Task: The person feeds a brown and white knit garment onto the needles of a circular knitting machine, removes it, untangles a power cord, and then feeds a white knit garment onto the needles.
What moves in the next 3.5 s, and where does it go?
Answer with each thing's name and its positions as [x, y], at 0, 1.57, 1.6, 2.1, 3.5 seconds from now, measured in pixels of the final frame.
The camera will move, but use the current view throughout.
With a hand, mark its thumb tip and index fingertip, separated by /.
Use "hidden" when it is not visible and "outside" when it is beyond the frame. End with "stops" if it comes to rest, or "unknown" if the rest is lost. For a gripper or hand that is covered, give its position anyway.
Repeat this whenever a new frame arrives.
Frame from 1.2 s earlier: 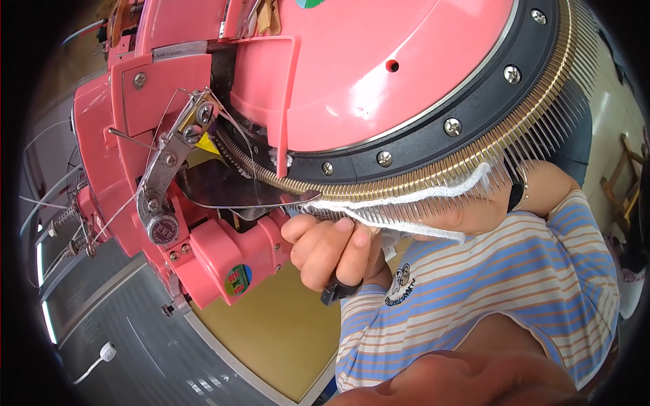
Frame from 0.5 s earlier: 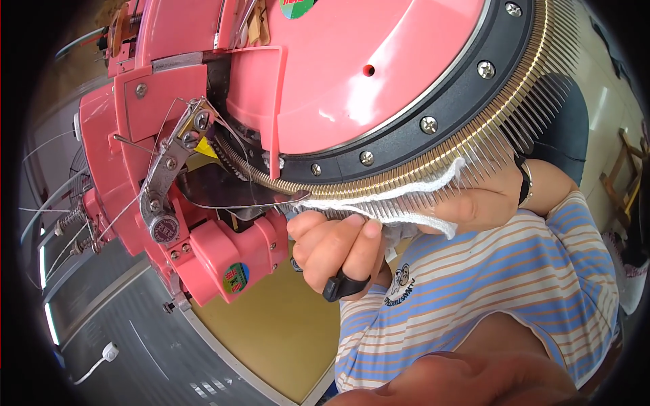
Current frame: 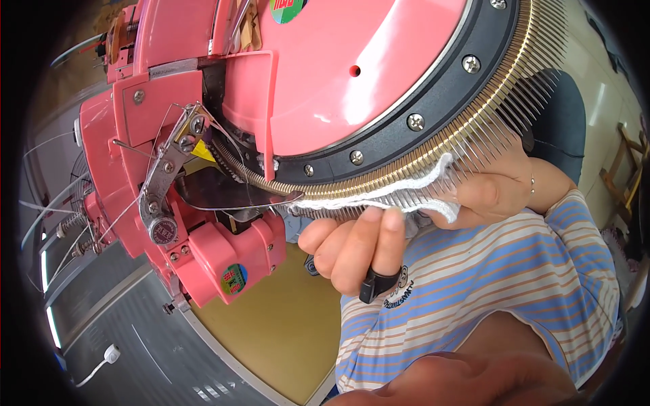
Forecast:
white knit garment: [391, 200] [378, 196] [378, 197] [383, 192] [372, 198]
left hand: [375, 203]/[391, 211] [404, 200]/[401, 211] [409, 199]/[402, 212] [415, 186]/[406, 202] [411, 191]/[394, 206]
right hand: [426, 205]/[426, 181] [426, 193]/[426, 177] [427, 192]/[427, 177] [432, 183]/[439, 170] [421, 150]/[439, 150]

